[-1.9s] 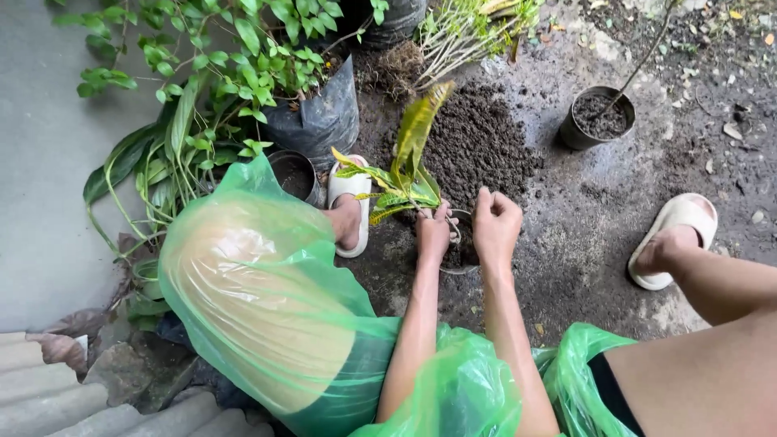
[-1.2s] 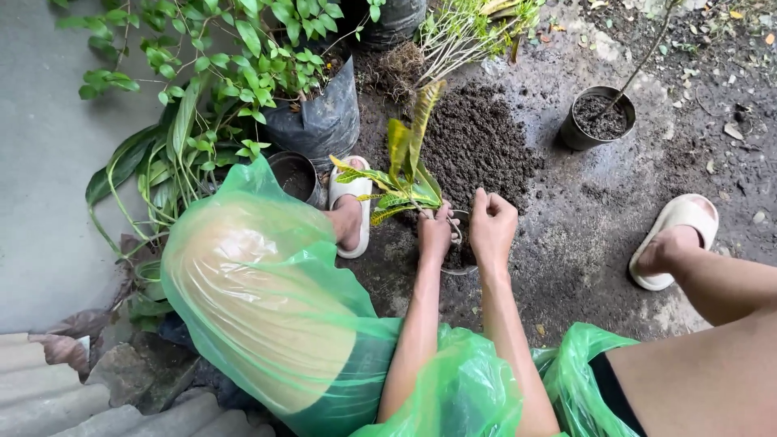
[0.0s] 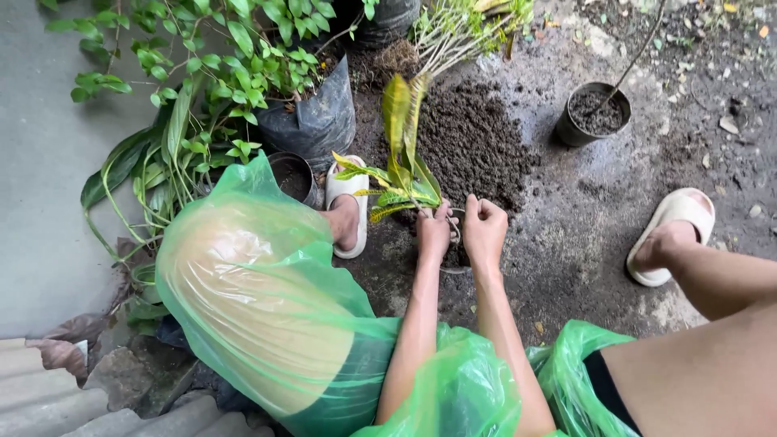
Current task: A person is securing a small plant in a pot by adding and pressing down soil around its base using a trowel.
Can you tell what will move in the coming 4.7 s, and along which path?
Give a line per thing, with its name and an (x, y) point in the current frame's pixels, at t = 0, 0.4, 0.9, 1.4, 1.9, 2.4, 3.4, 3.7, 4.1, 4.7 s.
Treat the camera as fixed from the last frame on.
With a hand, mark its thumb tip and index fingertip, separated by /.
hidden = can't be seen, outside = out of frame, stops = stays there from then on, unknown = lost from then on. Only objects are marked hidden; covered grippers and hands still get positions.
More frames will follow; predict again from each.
small hand trowel: hidden hidden (479, 238) (474, 236) (481, 237) (477, 231) (523, 226) (527, 249) (506, 257) (510, 238)
right hand: (476, 198)/(474, 225) (480, 194)/(476, 219) (498, 183)/(490, 210) (496, 187)/(485, 211) (515, 180)/(499, 202) (504, 178)/(492, 203) (565, 227)/(559, 234) (532, 273)/(535, 279) (496, 285)/(514, 289) (508, 262)/(511, 263)

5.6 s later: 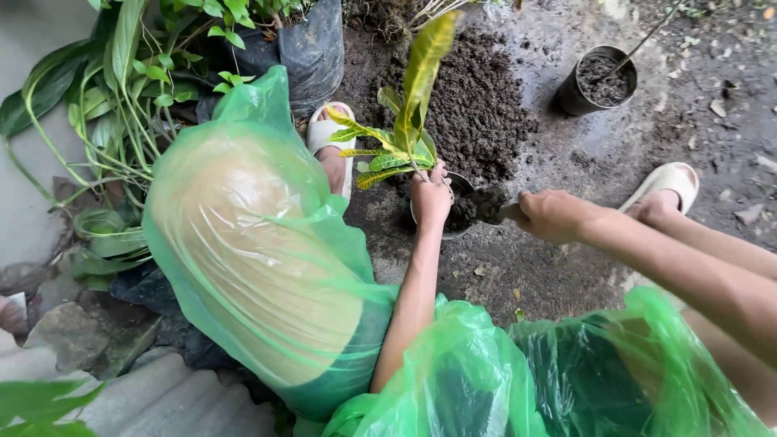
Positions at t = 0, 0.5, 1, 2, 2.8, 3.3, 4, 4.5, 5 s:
croton plant with yellow-green leaves: (404, 137) (393, 144) (393, 145) (402, 143) (383, 145) (380, 141) (359, 150) (390, 143) (402, 137)
small hand trowel: (500, 209) (501, 183) (495, 203) (488, 214) (615, 220) (577, 202) (537, 184) (517, 196) (495, 196)
right hand: (524, 222)/(534, 219) (527, 187)/(553, 197) (520, 201)/(532, 215) (515, 209)/(518, 222) (611, 212)/(645, 243) unknown

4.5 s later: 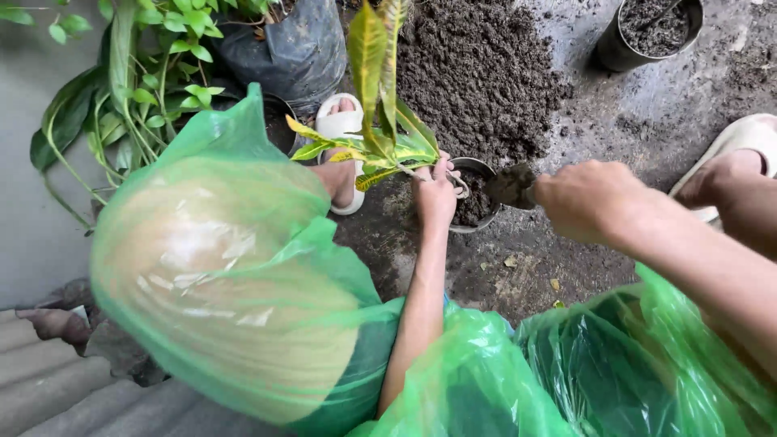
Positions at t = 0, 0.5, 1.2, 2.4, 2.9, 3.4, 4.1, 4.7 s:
small hand trowel: (520, 188) (502, 184) (496, 220) (492, 232) (493, 213) (498, 210) (493, 218) (498, 213)
right hand: (565, 189)/(575, 208) (533, 193)/(538, 209) (530, 196)/(541, 210) (522, 198)/(533, 211) (511, 189)/(528, 203) (514, 188)/(533, 199) (511, 194)/(528, 203) (511, 182)/(530, 198)

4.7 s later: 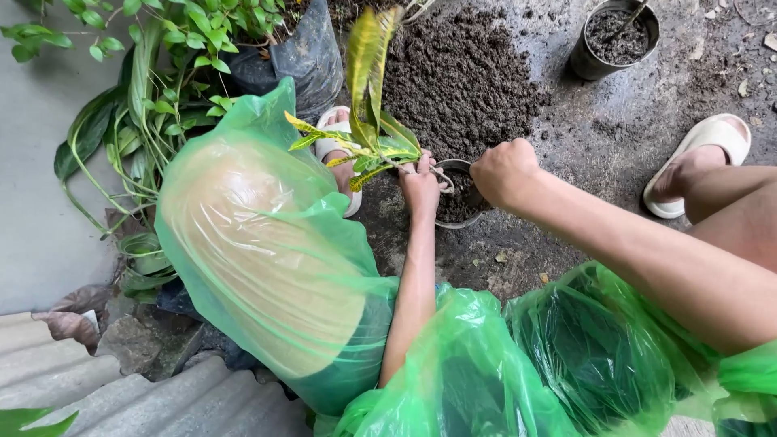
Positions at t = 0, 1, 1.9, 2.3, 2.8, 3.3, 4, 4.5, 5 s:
right hand: (488, 169)/(507, 182) (484, 174)/(501, 185) (485, 177)/(499, 192) (483, 177)/(498, 193) (485, 173)/(503, 185) (480, 172)/(501, 188) (474, 170)/(494, 185) (476, 173)/(495, 187) (472, 167)/(495, 182)

